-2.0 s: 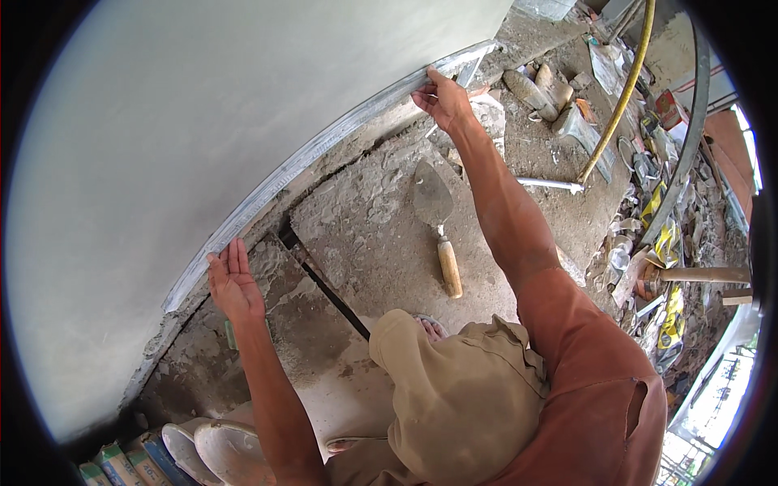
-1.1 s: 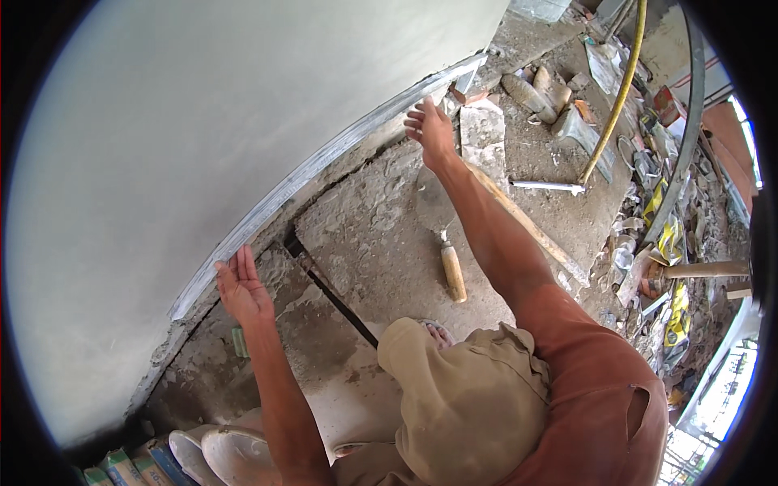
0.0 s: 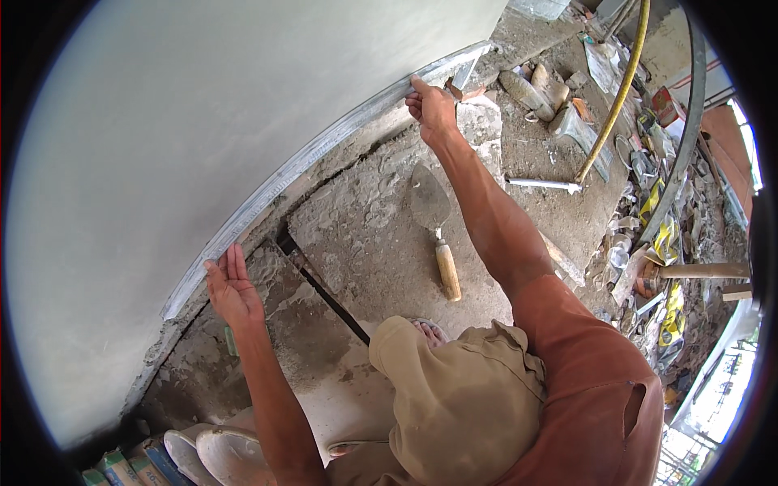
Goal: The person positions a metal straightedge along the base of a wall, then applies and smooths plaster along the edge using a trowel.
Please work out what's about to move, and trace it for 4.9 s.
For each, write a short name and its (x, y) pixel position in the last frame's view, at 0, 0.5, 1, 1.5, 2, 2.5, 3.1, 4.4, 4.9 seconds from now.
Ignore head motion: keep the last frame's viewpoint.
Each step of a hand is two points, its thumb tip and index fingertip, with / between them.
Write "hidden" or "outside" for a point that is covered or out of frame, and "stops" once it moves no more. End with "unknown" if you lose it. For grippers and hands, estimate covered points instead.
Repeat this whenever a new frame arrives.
long metal straightedge: (310, 156) (295, 167) (286, 176) (297, 166) (283, 175) (257, 198) (262, 196) (288, 172) (297, 165)
wooden-handled trowel: (436, 227) (436, 227) (436, 227) (436, 227) (454, 218) (390, 213) (295, 250) (436, 134) (489, 106)
left hand: (205, 263)/(216, 250) (209, 255)/(230, 243) (242, 232)/(233, 243) (243, 224)/(229, 243) (249, 217)/(236, 238) (246, 216)/(232, 238) (223, 249)/(231, 239) (244, 224)/(231, 245) (238, 229)/(229, 249)
right hand: (414, 77)/(413, 89) (421, 73)/(420, 81) (420, 73)/(419, 80) (433, 118)/(432, 121) (451, 260)/(467, 248) (428, 263)/(427, 233) (361, 275)/(341, 243) (487, 179)/(481, 149) (524, 145)/(521, 118)

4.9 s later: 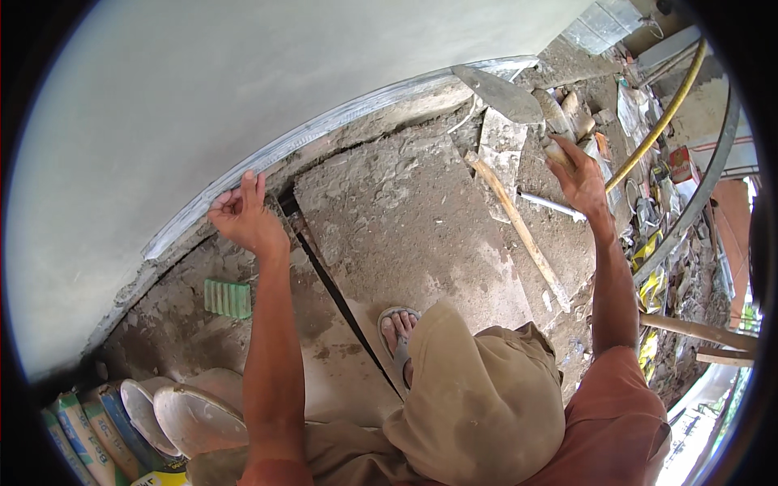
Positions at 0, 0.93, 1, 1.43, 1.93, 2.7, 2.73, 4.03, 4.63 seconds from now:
long metal straightedge: (326, 124) (347, 116) (349, 113) (351, 112) (343, 116) (353, 111) (354, 110) (399, 171) (395, 170)
wooden-handled trowel: (530, 117) (566, 118) (564, 111) (570, 100) (540, 110) (525, 125) (521, 122) (530, 155) (470, 123)
left hand: (248, 175)/(233, 195) (246, 178)/(232, 197) (246, 178)/(232, 198) (246, 177)/(232, 196) (246, 177)/(232, 196) (246, 177)/(232, 198) (246, 177)/(233, 197) (250, 220)/(254, 222) (183, 342)/(183, 323)
right hand: (553, 163)/(556, 137) (563, 158)/(574, 145) (563, 154)/(574, 142) (567, 142)/(578, 130) (541, 164)/(551, 152) (484, 134)/(490, 140) (479, 121)/(483, 127) (480, 176)/(495, 176) (460, 137)/(433, 139)

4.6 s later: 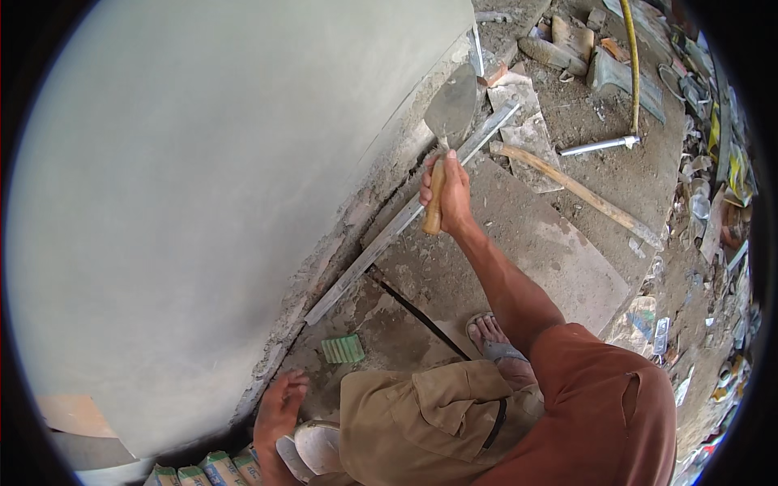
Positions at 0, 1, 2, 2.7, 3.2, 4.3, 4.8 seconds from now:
wooden-handled trowel: (445, 139) (425, 124) (422, 122) (417, 118) (410, 164) (440, 91) (441, 90)
left hand: (302, 388)/(301, 375) (301, 393)/(298, 380) (304, 400)/(300, 385) (305, 392)/(300, 375) (306, 378)/(301, 359) (306, 391)/(302, 374) (307, 389)/(301, 370)
right hand: (451, 151)/(432, 165) (429, 134)/(415, 152) (427, 133)/(414, 149) (420, 130)/(408, 145) (411, 178)/(399, 190) (448, 102)/(434, 116) (445, 100)/(436, 115)

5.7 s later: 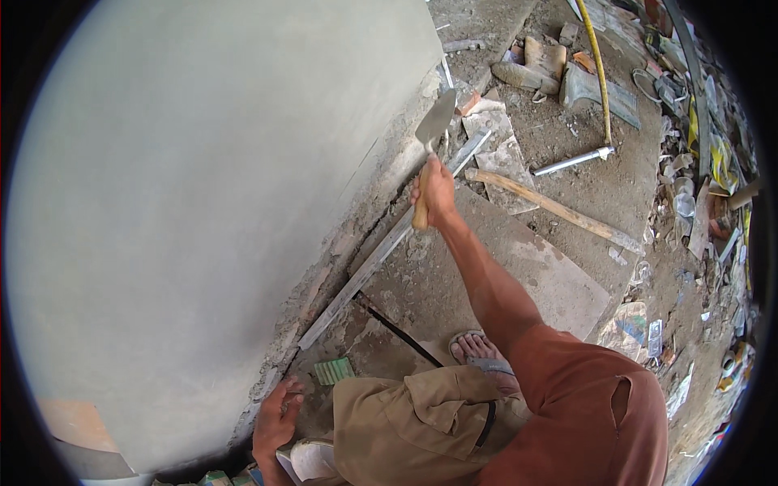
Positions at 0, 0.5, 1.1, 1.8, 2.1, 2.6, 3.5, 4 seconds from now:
wooden-handled trowel: (429, 143) (436, 105) (431, 107) (426, 117) (422, 116) (424, 115) (429, 122) (432, 110)
right hand: (429, 156)/(422, 166) (442, 113)/(434, 126) (437, 116)/(430, 128) (434, 129)/(424, 143) (430, 127)/(421, 140) (429, 126)/(421, 138) (435, 134)/(427, 145) (438, 122)/(432, 137)

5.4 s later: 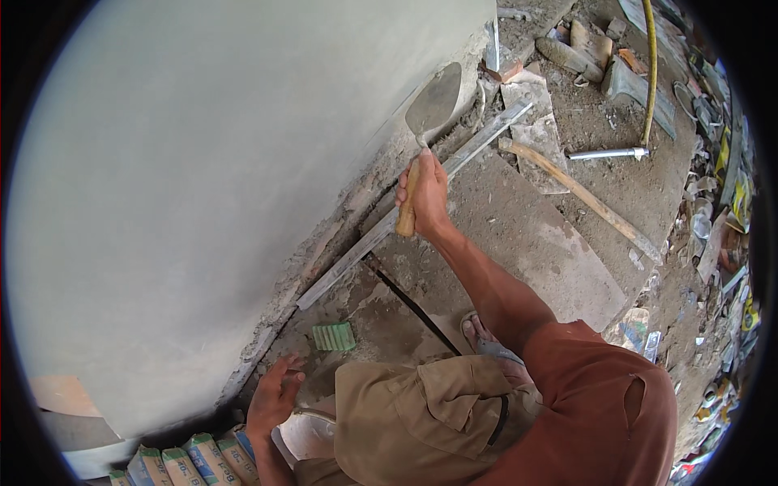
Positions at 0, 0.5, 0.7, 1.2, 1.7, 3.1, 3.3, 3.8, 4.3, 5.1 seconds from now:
wooden-handled trowel: (423, 136) (420, 129) (419, 129) (421, 127) (409, 168) (438, 191) (465, 176) (481, 131) (452, 77) (451, 79)
right hand: (427, 149)/(414, 166) (424, 141)/(409, 159) (425, 140)/(410, 158) (423, 137)/(410, 156) (417, 178)/(403, 190) (448, 201)/(439, 214) (471, 196)/(469, 205) (493, 137)/(507, 132) (462, 82)/(484, 73) (461, 84)/(480, 75)

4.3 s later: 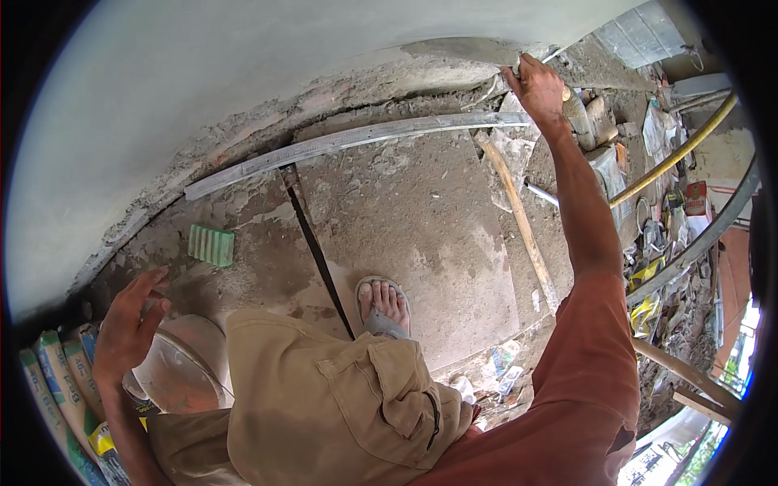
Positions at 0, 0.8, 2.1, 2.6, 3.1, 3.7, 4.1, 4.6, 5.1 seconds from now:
wooden-handled trowel: (492, 57) (490, 58) (462, 61) (462, 56) (512, 126) (455, 84) (452, 70) (451, 63) (481, 82)
left hand: (161, 307)/(161, 272) (169, 302)/(167, 269) (161, 312)/(161, 274) (162, 303)/(161, 269) (159, 366)/(149, 323) (154, 414)/(171, 390) (150, 404)/(170, 383) (146, 394)/(172, 376) (150, 409)/(170, 390)
right hand: (499, 67)/(522, 76) (496, 68)/(518, 74) (475, 71)/(494, 80) (474, 62)/(490, 69) (501, 135)/(518, 140) (466, 93)/(484, 98) (462, 79)/(483, 85) (461, 73)/(480, 77) (503, 82)/(518, 91)

